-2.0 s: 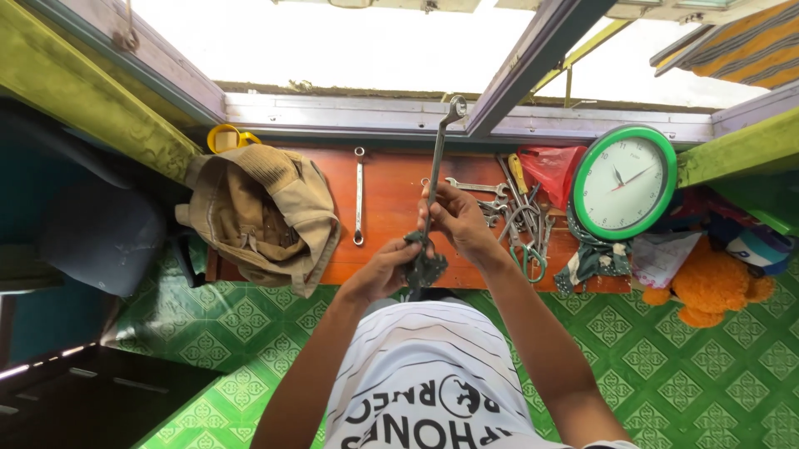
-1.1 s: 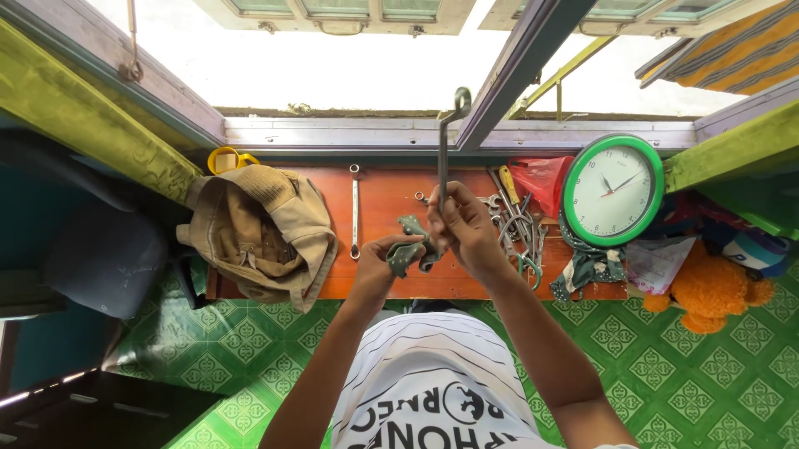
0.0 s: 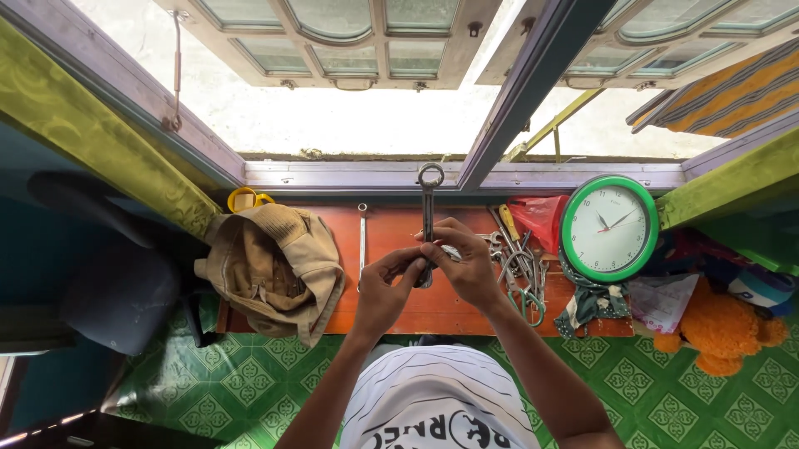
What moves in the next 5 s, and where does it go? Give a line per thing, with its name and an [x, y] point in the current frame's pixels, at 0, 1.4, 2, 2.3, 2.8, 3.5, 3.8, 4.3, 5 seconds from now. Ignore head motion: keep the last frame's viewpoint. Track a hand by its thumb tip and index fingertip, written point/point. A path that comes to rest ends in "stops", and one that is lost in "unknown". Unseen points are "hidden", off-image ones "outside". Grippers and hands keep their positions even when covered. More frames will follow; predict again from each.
long metal offset ring wrench: [428, 222] [419, 247] [426, 252] [417, 261] [431, 284] [396, 236] [379, 229] [373, 214] [359, 210]
small dark green dotted rag: [422, 268] [413, 221] [405, 230] [397, 233] [417, 261] [391, 246] [372, 233] [368, 262] [316, 265]
left hand: [422, 263]/[427, 248] [416, 239]/[404, 206] [409, 252]/[398, 216] [404, 253]/[392, 218] [418, 280]/[414, 252] [397, 260]/[396, 237] [375, 242]/[378, 218] [369, 266]/[375, 233] [312, 256]/[341, 229]
right hand: [424, 247]/[419, 237] [430, 254]/[422, 262] [431, 259]/[425, 267] [432, 270]/[422, 287] [445, 287]/[426, 315] [421, 267]/[413, 292] [404, 268]/[402, 287] [389, 263]/[385, 276] [367, 265]/[362, 272]

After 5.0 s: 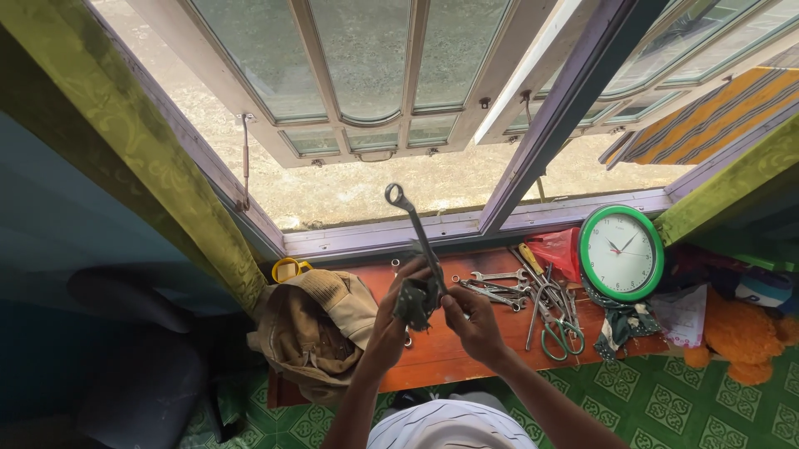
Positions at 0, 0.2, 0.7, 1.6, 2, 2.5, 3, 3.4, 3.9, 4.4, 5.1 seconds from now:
long metal offset ring wrench: [427, 253] [406, 272] [440, 252] [449, 258] [444, 242] [445, 271] [446, 259] [463, 262] [469, 226] [457, 257] [434, 282]
small dark green dotted rag: [416, 303] [426, 297] [452, 297] [450, 252] [469, 266] [446, 265] [458, 265] [463, 247] [501, 245] [450, 242] [443, 274]
left hand: [414, 294]/[430, 268] [412, 282]/[407, 257] [446, 289]/[421, 287] [446, 249]/[444, 239] [467, 261]/[463, 249] [446, 264]/[442, 252] [456, 263]/[453, 250] [459, 244]/[454, 234] [497, 241]/[491, 230] [444, 236]/[439, 229] [436, 270]/[430, 260]
right hand: [445, 301]/[438, 310] [435, 318]/[425, 313] [456, 304]/[446, 303] [475, 287]/[469, 290] [476, 276]/[469, 277] [467, 293]/[457, 297] [471, 285]/[463, 294] [486, 277]/[478, 289] [501, 256]/[492, 266] [483, 272]/[476, 284] [456, 300]/[449, 308]

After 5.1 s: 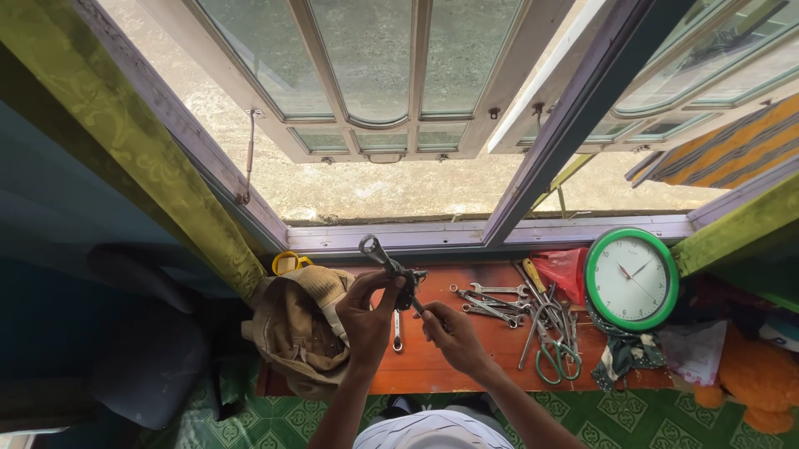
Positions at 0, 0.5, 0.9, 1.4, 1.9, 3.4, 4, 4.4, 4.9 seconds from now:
long metal offset ring wrench: [406, 292] [408, 262] [416, 264] [435, 285] [421, 271] [423, 295] [418, 276] [409, 284] [419, 278]
small dark green dotted rag: [406, 287] [428, 291] [429, 277] [431, 270] [437, 297] [419, 281] [428, 287] [405, 278] [419, 275]
left hand: [400, 282]/[395, 272] [426, 289]/[422, 275] [425, 278]/[419, 262] [430, 270]/[423, 259] [434, 290]/[429, 279] [419, 285]/[416, 275] [424, 290]/[422, 271] [405, 278]/[398, 259] [418, 271]/[410, 259]
right hand: [424, 313]/[417, 320] [434, 299]/[427, 302] [445, 290]/[439, 309] [451, 289]/[444, 311] [443, 297]/[447, 315] [438, 305]/[432, 321] [440, 302]/[430, 298] [424, 320]/[412, 315] [432, 307]/[424, 293]

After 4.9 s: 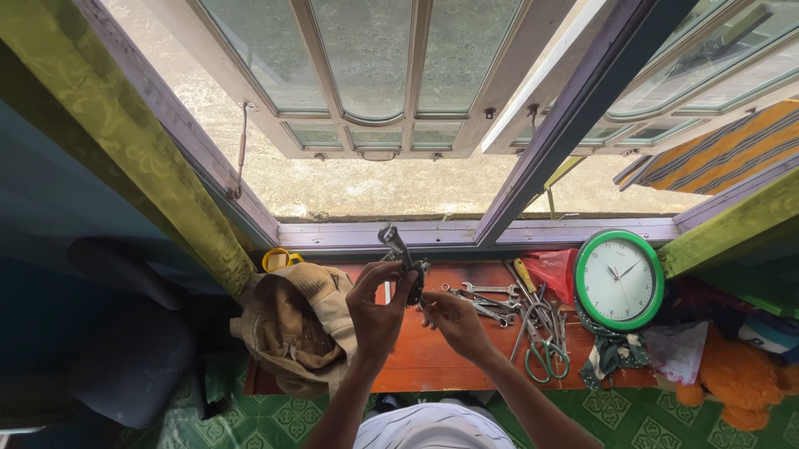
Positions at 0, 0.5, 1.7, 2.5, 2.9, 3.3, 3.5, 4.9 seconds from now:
long metal offset ring wrench: [413, 281] [409, 269] [390, 285] [407, 269] [419, 263] [424, 257] [424, 269] [464, 276]
small dark green dotted rag: [415, 279] [413, 276] [386, 286] [410, 270] [429, 268] [439, 275] [430, 259] [480, 291]
left hand: [414, 276]/[406, 263] [415, 274]/[408, 264] [389, 286]/[381, 275] [410, 267]/[402, 258] [430, 267]/[423, 258] [436, 269]/[433, 259] [425, 255]/[417, 245] [479, 284]/[477, 272]
right hand: [426, 310]/[418, 296] [426, 304]/[418, 290] [403, 324]/[397, 311] [424, 306]/[418, 294] [435, 299]/[428, 288] [441, 298]/[434, 283] [445, 302]/[438, 292] [490, 294]/[482, 310]

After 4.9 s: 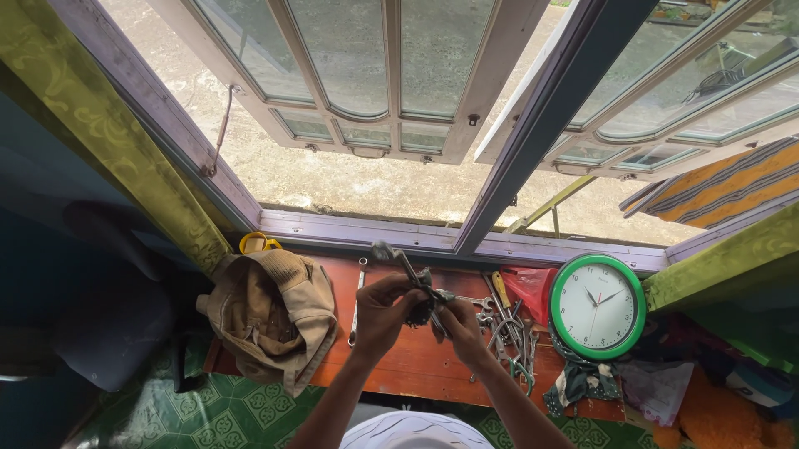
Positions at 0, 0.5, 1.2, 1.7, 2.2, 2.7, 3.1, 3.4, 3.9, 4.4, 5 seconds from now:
long metal offset ring wrench: [418, 284] [413, 280] [426, 280] [413, 303] [407, 289] [405, 301] [406, 283] [412, 295] [410, 302] [398, 289] [363, 275]
small dark green dotted rag: [422, 301] [407, 272] [433, 304] [409, 283] [413, 297] [401, 290] [416, 299] [412, 295] [403, 297] [406, 311] [362, 279]
left hand: [421, 293]/[422, 281] [404, 276]/[402, 261] [432, 295]/[430, 280] [405, 285]/[401, 267] [409, 295]/[406, 281] [391, 289]/[387, 275] [415, 300]/[413, 284] [406, 293]/[403, 273] [392, 296]/[391, 283] [397, 304]/[400, 293] [358, 278]/[356, 266]
right hand: [440, 306]/[432, 321] [431, 301]/[427, 303] [441, 316]/[428, 309] [425, 326]/[418, 332] [430, 324]/[422, 327] [422, 319]/[417, 329] [433, 312]/[418, 311] [435, 321]/[423, 335] [439, 315]/[423, 336] [414, 308]/[400, 327] [385, 301]/[367, 320]

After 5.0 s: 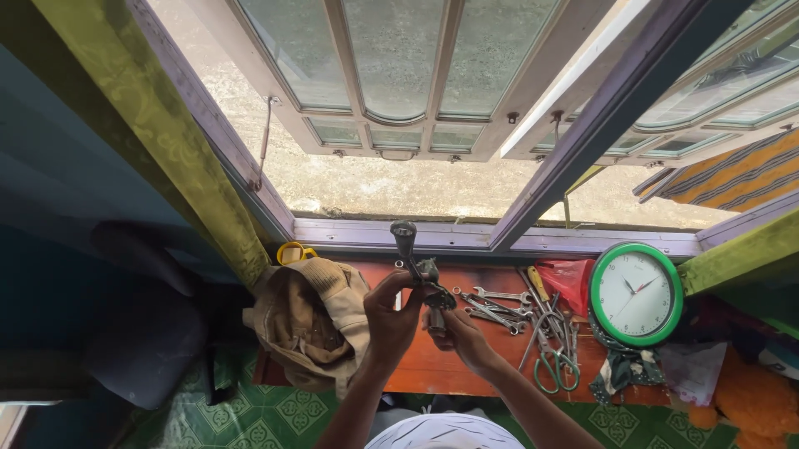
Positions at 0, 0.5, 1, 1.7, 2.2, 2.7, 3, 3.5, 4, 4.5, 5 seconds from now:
long metal offset ring wrench: [419, 282] [382, 292] [409, 275] [473, 255] [502, 252] [508, 247] [511, 244] [482, 265] [466, 291] [454, 285] [454, 307]
small dark green dotted rag: [432, 287] [416, 304] [388, 322] [414, 312] [452, 315] [458, 313] [455, 302] [471, 324] [458, 288] [456, 283] [448, 271]
left hand: [427, 286]/[426, 275] [387, 299]/[394, 289] [382, 309]/[387, 295] [406, 316]/[407, 298] [433, 306]/[441, 293] [446, 315]/[445, 300] [446, 304]/[447, 290] [460, 313]/[456, 292] [435, 289]/[446, 272] [454, 292]/[455, 276] [436, 286]/[431, 265]
right hand: [446, 306]/[428, 327] [408, 319]/[405, 324] [402, 287]/[396, 268] [463, 262]/[468, 249] [496, 258]/[503, 231] [496, 258]/[506, 232] [495, 263]/[502, 240] [466, 289]/[478, 269] [465, 308]/[468, 294] [462, 307]/[462, 292] [466, 314]/[457, 330]

